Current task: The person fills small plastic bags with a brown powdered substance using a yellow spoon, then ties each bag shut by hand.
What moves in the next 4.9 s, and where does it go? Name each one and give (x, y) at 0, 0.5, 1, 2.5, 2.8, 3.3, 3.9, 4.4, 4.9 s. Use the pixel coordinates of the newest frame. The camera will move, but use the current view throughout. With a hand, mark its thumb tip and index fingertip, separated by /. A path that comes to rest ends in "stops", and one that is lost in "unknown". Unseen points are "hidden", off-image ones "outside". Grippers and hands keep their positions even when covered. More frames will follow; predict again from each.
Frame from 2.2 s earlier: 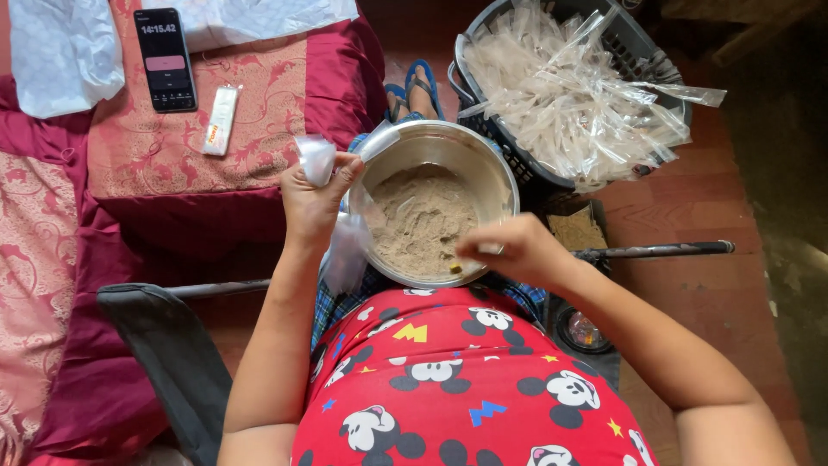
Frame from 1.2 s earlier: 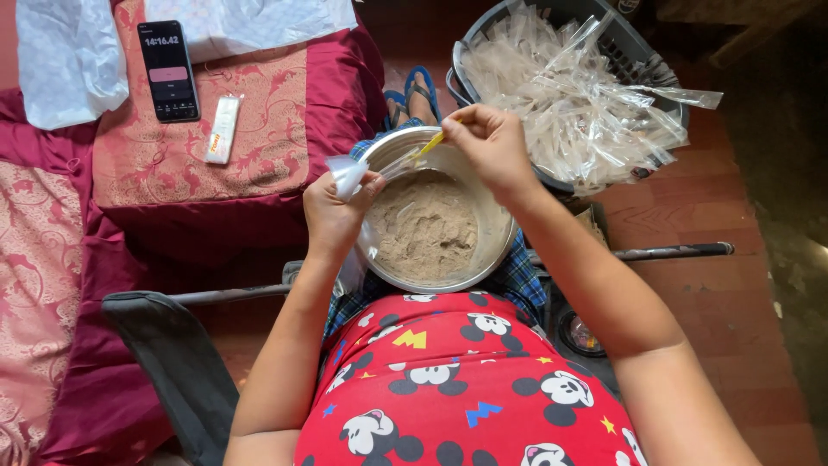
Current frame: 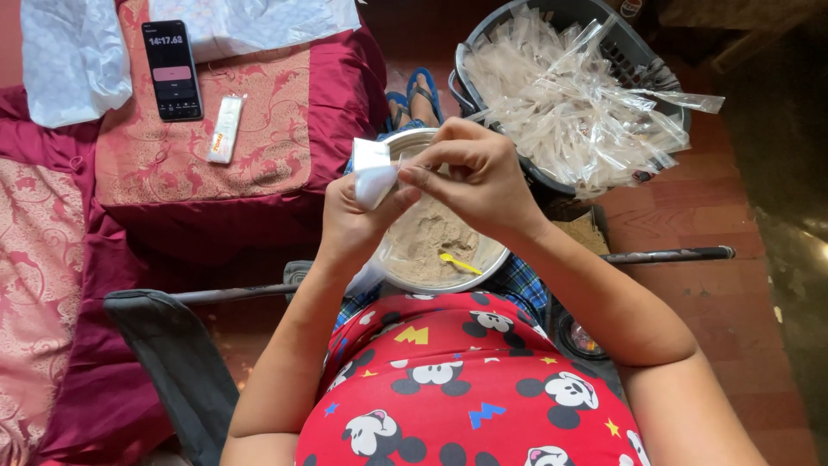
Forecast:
bunch of empty plastic bags: (371, 192) (360, 200) (374, 198) (371, 223) (375, 217) (388, 214) (391, 229) (404, 175) (363, 201)
small clear plastic bag: (406, 175) (402, 183) (428, 194) (579, 46) hidden hidden hidden hidden hidden
left hand: (415, 196)/(408, 183) (396, 161)/(404, 179) (420, 197)/(416, 200) (402, 192)/(398, 185) (386, 161)/(409, 169) (383, 161)/(385, 144) (269, 136)/(278, 131) (375, 158)/(445, 168) (324, 138)/(346, 146)
right hand: (403, 170)/(403, 168) (417, 155)/(420, 172) (430, 161)/(407, 162) outside/(608, 11) (407, 196)/(407, 169) (377, 235)/(390, 257) (419, 254)/(429, 282) (400, 185)/(400, 216) (407, 196)/(391, 215)

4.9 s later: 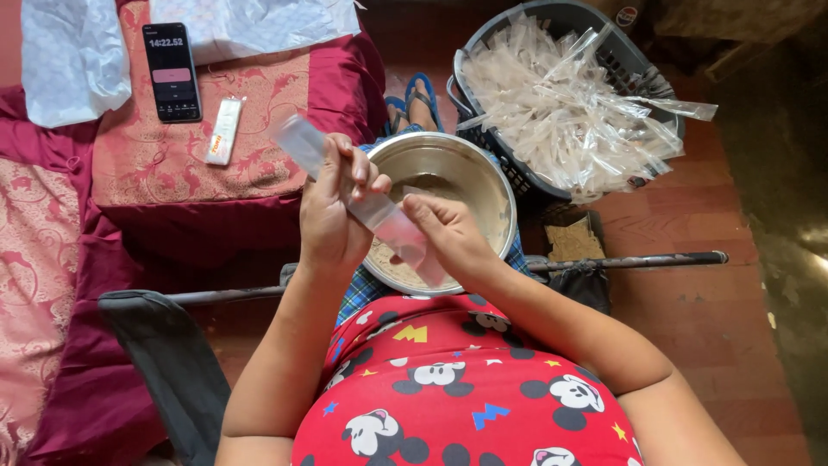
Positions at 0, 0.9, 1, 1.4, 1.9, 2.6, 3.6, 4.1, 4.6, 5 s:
small yellow spoon: (453, 267) (453, 267) (453, 267) (453, 267) (453, 267) (453, 267) (453, 267) (456, 275) (415, 219) (412, 221)
bunch of empty plastic bags: (362, 203) (295, 190) (334, 197) (369, 215) (337, 208) (362, 208) (342, 216) (327, 215) stops
small clear plastic bag: hidden (411, 158) (456, 150) (389, 224) (384, 266) (415, 185) (382, 174) (372, 164) (356, 159) (350, 155)
left hand: (325, 141)/(346, 149) (276, 147)/(291, 150) (341, 153)/(350, 157) (402, 177)/(409, 181) (359, 156)/(369, 153) (411, 207)/(411, 203) (376, 193)/(372, 189) (365, 184)/(358, 181) (353, 180)/(347, 175) (351, 177)/(344, 174)
right hand: (406, 199)/(390, 217) (518, 63)/(505, 95) (491, 45)/(505, 87) (397, 196)/(399, 209) (396, 327)/(422, 323) (441, 180)/(446, 189) (475, 278)/(456, 227) (473, 283)/(465, 281) (426, 197)/(422, 191) (421, 206)/(421, 181)

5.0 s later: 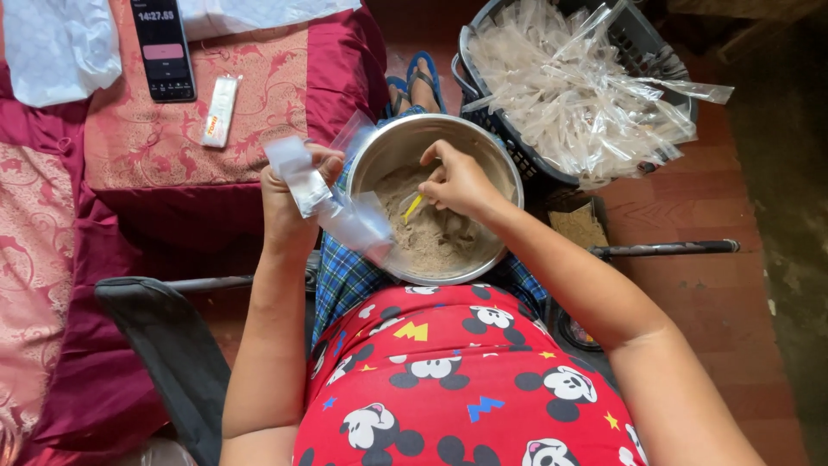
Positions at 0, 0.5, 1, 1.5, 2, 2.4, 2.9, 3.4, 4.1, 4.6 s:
small yellow spoon: (414, 206) (448, 118) (432, 127) (465, 267) stops
bunch of empty plastic bags: (323, 201) (352, 192) (352, 192) (346, 187) (382, 180) (381, 197) (364, 180) (372, 203) (373, 198) (370, 196)
small clear plastic bag: (351, 136) (386, 153) (382, 141) (366, 132) (423, 154) (442, 126) (390, 184) (424, 191) (453, 138) (580, 41)
left hand: (351, 159)/(344, 156) (369, 172)/(364, 165) (364, 163)/(362, 162) (379, 144)/(374, 148) (432, 192)/(412, 136) (422, 194)/(428, 182) (377, 144)/(385, 140) (422, 202)/(411, 196) (419, 210)/(406, 184) (377, 151)/(396, 171)
right hand: (423, 190)/(423, 164) (468, 94)/(489, 61) (460, 126)/(496, 97) (454, 264)/(458, 229) (418, 117)/(423, 121) (450, 59)/(453, 65) (395, 197)/(400, 198) (413, 179)/(407, 172) (500, 85)/(500, 87) outside

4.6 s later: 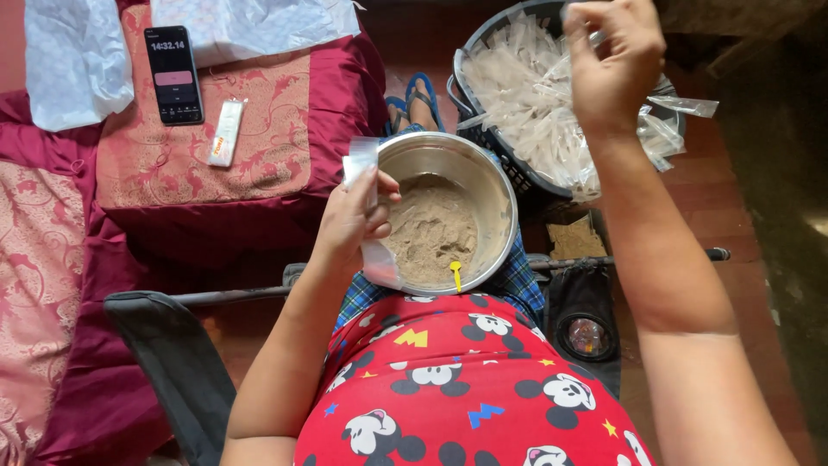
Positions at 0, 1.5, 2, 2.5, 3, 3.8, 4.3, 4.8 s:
small yellow spoon: (457, 274) (457, 274) (457, 274) (460, 269) (402, 201) (412, 139) (461, 274) (461, 274)
bunch of empty plastic bags: (369, 210) (382, 205) (356, 205) (335, 198) (322, 200) (363, 199) (366, 203) (391, 198)
small clear plastic bag: hidden (418, 174) (387, 155) (361, 139) (343, 141) (378, 157) (385, 155) (427, 186)
left hand: (375, 167)/(393, 186) (404, 191)/(404, 190) (380, 176)/(378, 175) (355, 158)/(348, 158) (342, 163)/(333, 163) (370, 179)/(368, 170) (397, 187)/(388, 173) (432, 209)/(416, 163)
right hand: (571, 9)/(568, 15) (430, 147)/(433, 162) (467, 231)/(446, 212) (466, 258)/(452, 258) (409, 177)/(409, 174) (423, 134)/(414, 130) (453, 274)/(453, 250) (427, 159)/(431, 156)

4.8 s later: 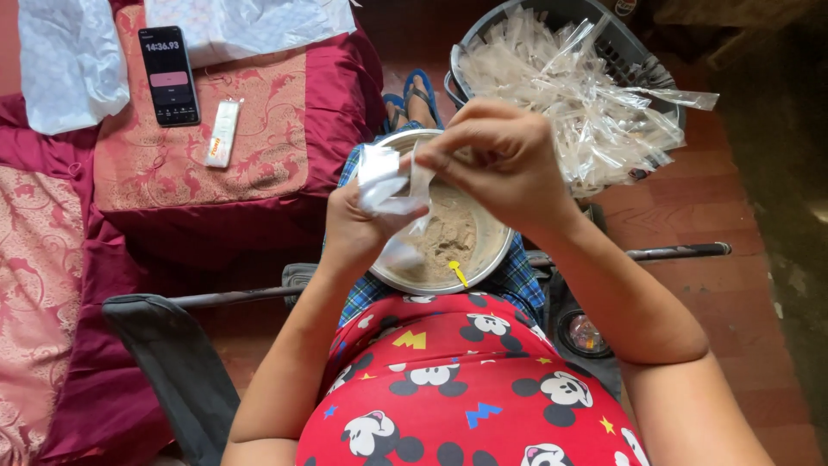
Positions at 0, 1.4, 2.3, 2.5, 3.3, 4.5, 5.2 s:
small yellow spoon: (458, 273) (458, 273) (458, 273) (458, 273) hidden (461, 268) (429, 181)
bunch of empty plastic bags: (386, 197) (353, 197) (365, 209) (367, 209) (357, 218) (340, 202) (340, 204)
small clear plastic bag: (420, 184) (396, 190) (501, 94) (562, 37) hidden hidden hidden
small clear plastic bag: hidden hidden hidden hidden (396, 236) (375, 150) (366, 152)
left hand: (427, 207)/(410, 161) (389, 189)/(376, 182) (381, 165)/(388, 188) (377, 170)/(392, 192) (347, 147)/(374, 168) (365, 169)/(355, 168) (356, 175)/(351, 173)
right hand: (419, 157)/(423, 154) (407, 190)/(401, 182) (563, 6)/(571, 13) outside (425, 294)/(427, 289) (473, 282)/(467, 288) (438, 160)/(437, 154)

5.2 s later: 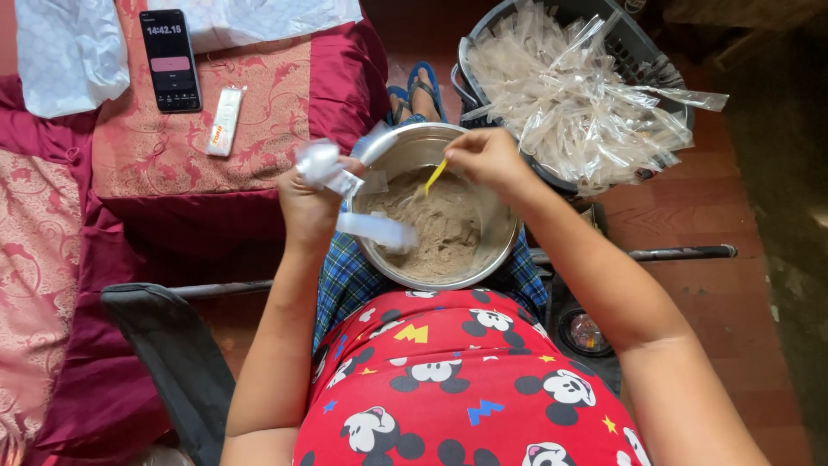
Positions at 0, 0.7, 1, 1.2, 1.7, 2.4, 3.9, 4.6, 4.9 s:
small yellow spoon: (435, 176) (444, 129) (460, 266) (466, 270) stops
bunch of empty plastic bags: (345, 197) (357, 193) (334, 195) (380, 197) (392, 191) (370, 187) (378, 209) (378, 196) (383, 206)
small clear plastic bag: (373, 145) (385, 146) (320, 127) (398, 151) (420, 175) (396, 187) (579, 52) hidden hidden
left hand: (362, 167)/(357, 165) (372, 171)/(368, 163) (348, 166)/(337, 159) (417, 178)/(406, 166) (429, 190)/(424, 161) (386, 165)/(389, 156) (379, 166)/(396, 171) (417, 173)/(413, 184) (404, 167)/(424, 175)
right hand: (445, 155)/(443, 149) (471, 121)/(458, 114) (469, 286)/(467, 286) (437, 216)/(438, 176) (423, 157)/(426, 156) (404, 197)/(406, 191) outside (414, 177)/(415, 174) (427, 233)/(421, 232)

